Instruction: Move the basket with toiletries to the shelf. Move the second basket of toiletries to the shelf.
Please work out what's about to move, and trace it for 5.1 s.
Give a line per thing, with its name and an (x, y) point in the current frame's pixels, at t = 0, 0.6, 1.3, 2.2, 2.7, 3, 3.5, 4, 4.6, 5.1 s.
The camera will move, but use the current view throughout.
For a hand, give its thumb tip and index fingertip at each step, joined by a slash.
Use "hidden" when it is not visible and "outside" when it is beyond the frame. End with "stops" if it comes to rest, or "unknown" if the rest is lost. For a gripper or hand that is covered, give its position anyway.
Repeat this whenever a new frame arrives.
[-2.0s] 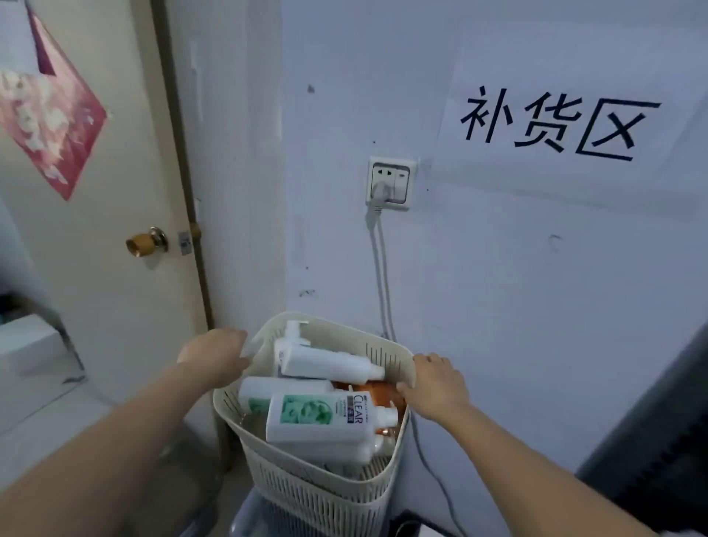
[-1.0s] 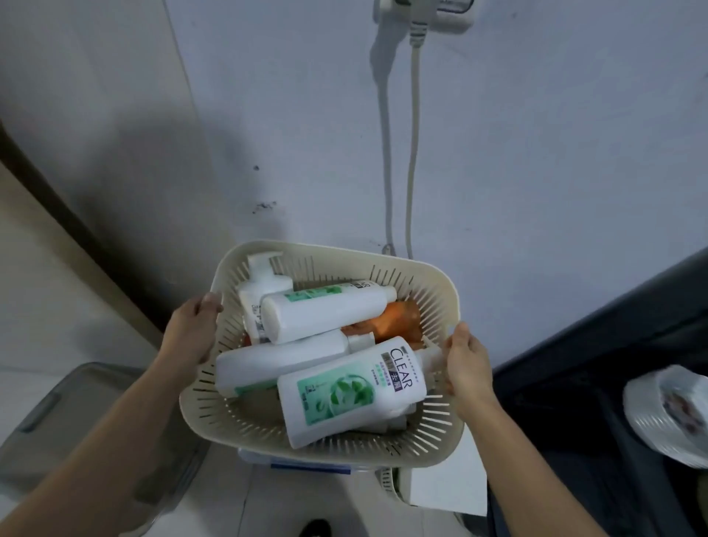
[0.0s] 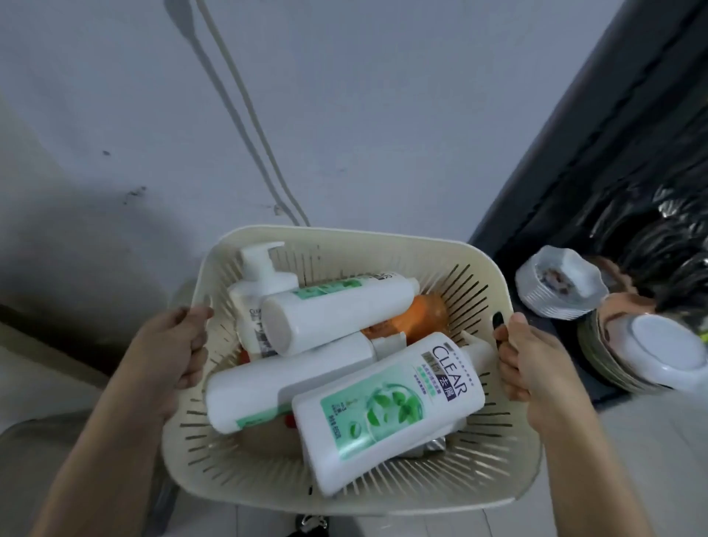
cream slotted plastic basket: (352, 371) outside outside outside outside outside outside outside outside outside
white and green Clear shampoo pump bottle: (335, 310) (683, 526) outside outside outside outside outside outside outside outside
white and green Clear shampoo pump bottle: (389, 410) outside outside outside outside outside outside outside outside outside
white and green Clear shampoo pump bottle: (288, 382) outside outside outside outside outside outside outside outside outside
left hand: (200, 306)/(217, 312) (519, 442)/(533, 464) outside outside outside outside outside outside outside outside
right hand: (514, 312)/(494, 339) outside outside outside outside outside outside outside outside outside

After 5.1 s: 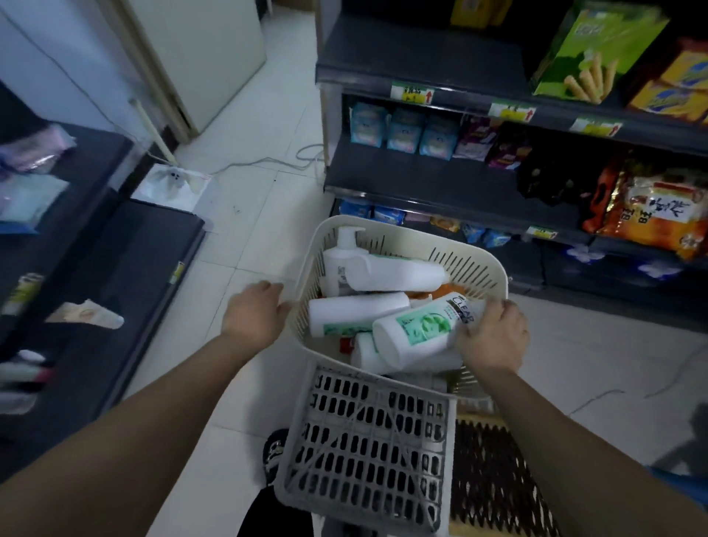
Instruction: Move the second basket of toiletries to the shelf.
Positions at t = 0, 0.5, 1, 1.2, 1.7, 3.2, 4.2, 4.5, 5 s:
cream slotted plastic basket: (398, 310) (371, 369) stops
left hand: (289, 295)/(278, 286) (37, 474)/(19, 468) outside unknown
right hand: (462, 325)/(493, 306) (217, 388)/(224, 338) outside outside unknown

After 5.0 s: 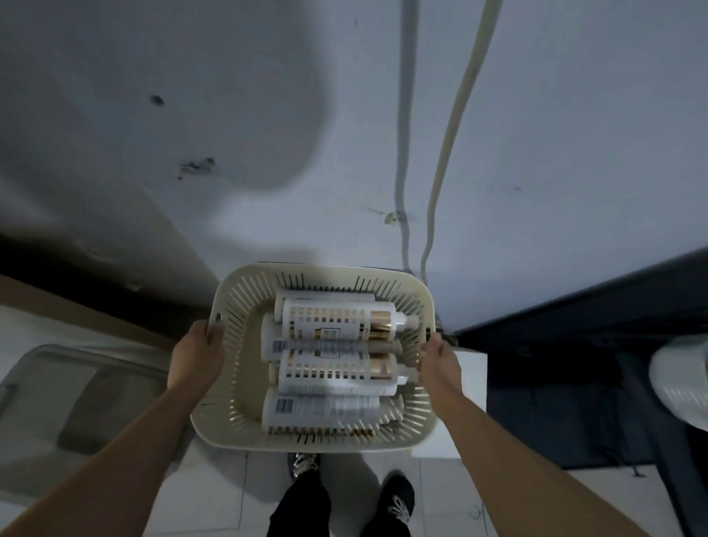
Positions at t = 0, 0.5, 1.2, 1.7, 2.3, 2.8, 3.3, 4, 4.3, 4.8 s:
cream slotted basket of white and gold bottles: (317, 357) (319, 375) outside outside outside outside outside outside outside outside
left hand: (218, 322)/(219, 339) (216, 318)/(228, 344) (367, 440)/(361, 469) outside outside outside outside outside outside outside
right hand: (436, 332)/(420, 349) (453, 350)/(432, 375) outside outside outside outside outside outside outside outside

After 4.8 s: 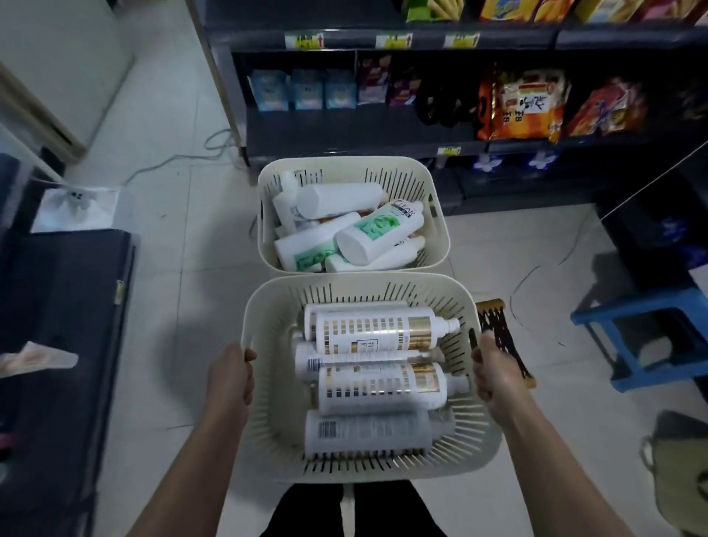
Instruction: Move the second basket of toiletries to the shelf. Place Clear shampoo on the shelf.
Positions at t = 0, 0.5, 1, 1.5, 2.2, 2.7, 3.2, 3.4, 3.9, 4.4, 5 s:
cream slotted basket of white and gold bottles: (367, 376) (370, 361) (370, 361) (401, 365) (401, 365) (401, 365) (401, 365) (401, 365) (401, 365) hidden hidden
white and green Clear shampoo pump bottle: (338, 199) (338, 199) (338, 199) (338, 199) (338, 199) (340, 199) (334, 185) (326, 171) (225, 87) (0, 25) outside
white and green Clear shampoo pump bottle: (379, 230) (379, 230) (379, 230) (379, 230) (382, 229) (384, 238) (368, 226) (359, 197) (294, 117) (141, 53) outside
left hand: (233, 346)/(253, 356) (247, 324)/(273, 348) (256, 327)/(260, 342) (255, 268)/(262, 249) (312, 189)/(317, 175) (352, 200)/(340, 193) (332, 182)/(344, 185) (325, 143)/(334, 171) (213, 65)/(256, 92) outside/(27, 19) outside
right hand: (485, 333)/(468, 358) (475, 311)/(462, 334) (461, 313)/(465, 325) (334, 262)/(363, 250) (373, 217)/(397, 230) (370, 209)/(381, 232) (361, 196)/(363, 211) (339, 158)/(358, 189) (256, 73)/(288, 100) (87, 25)/(126, 29) outside

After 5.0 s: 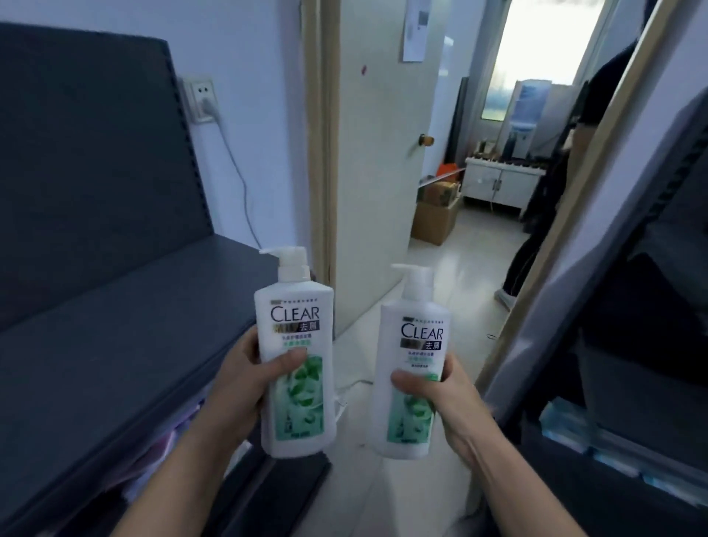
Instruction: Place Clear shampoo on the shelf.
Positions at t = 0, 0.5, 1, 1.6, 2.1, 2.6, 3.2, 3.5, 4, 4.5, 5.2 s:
white and green Clear shampoo pump bottle: (297, 368) (221, 280) (168, 258) (147, 246) (151, 230) (134, 227) (128, 225) (127, 227) (123, 227) (123, 227) hidden
white and green Clear shampoo pump bottle: (409, 376) (319, 278) (261, 231) (211, 222) (183, 211) (177, 209) (177, 208) (177, 210) (175, 210) (175, 210) hidden
left hand: (320, 369)/(302, 333) (241, 277)/(211, 256) (184, 255)/(151, 238) (165, 246)/(128, 233) (174, 235)/(128, 223) (145, 238)/(113, 215) (133, 231)/(96, 211) (131, 239)/(110, 244) (204, 246)/(190, 237) (307, 265)/(301, 253) (505, 400)/(504, 379)
right hand: (390, 390)/(402, 357) (309, 288)/(313, 263) (254, 245)/(252, 224) (203, 236)/(205, 218) (179, 231)/(177, 206) (171, 226)/(177, 207) (172, 227)/(177, 208) (179, 233)/(182, 208) (251, 244)/(251, 223) (370, 284)/(378, 265) (600, 487)/(622, 453)

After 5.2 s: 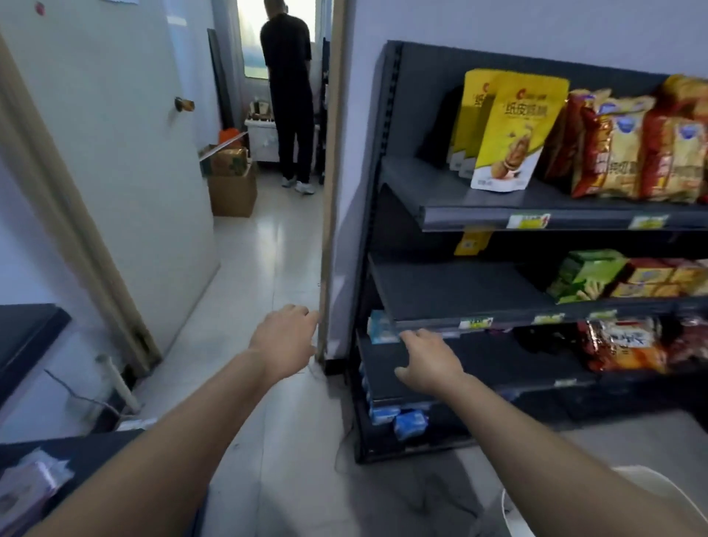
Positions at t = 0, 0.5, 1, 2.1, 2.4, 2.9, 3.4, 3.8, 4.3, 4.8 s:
white and green Clear shampoo pump bottle: hidden outside outside outside outside outside outside (535, 535) (277, 503) outside
left hand: (316, 341)/(311, 324) (446, 406)/(449, 374) (571, 505)/(569, 476) outside outside outside/(598, 531) (581, 504)/(581, 522) outside/(460, 515) outside/(161, 510) outside
right hand: (394, 367)/(402, 334) (533, 473)/(545, 440) outside outside outside outside outside/(638, 533) (536, 521)/(519, 486) (269, 513)/(271, 453) outside

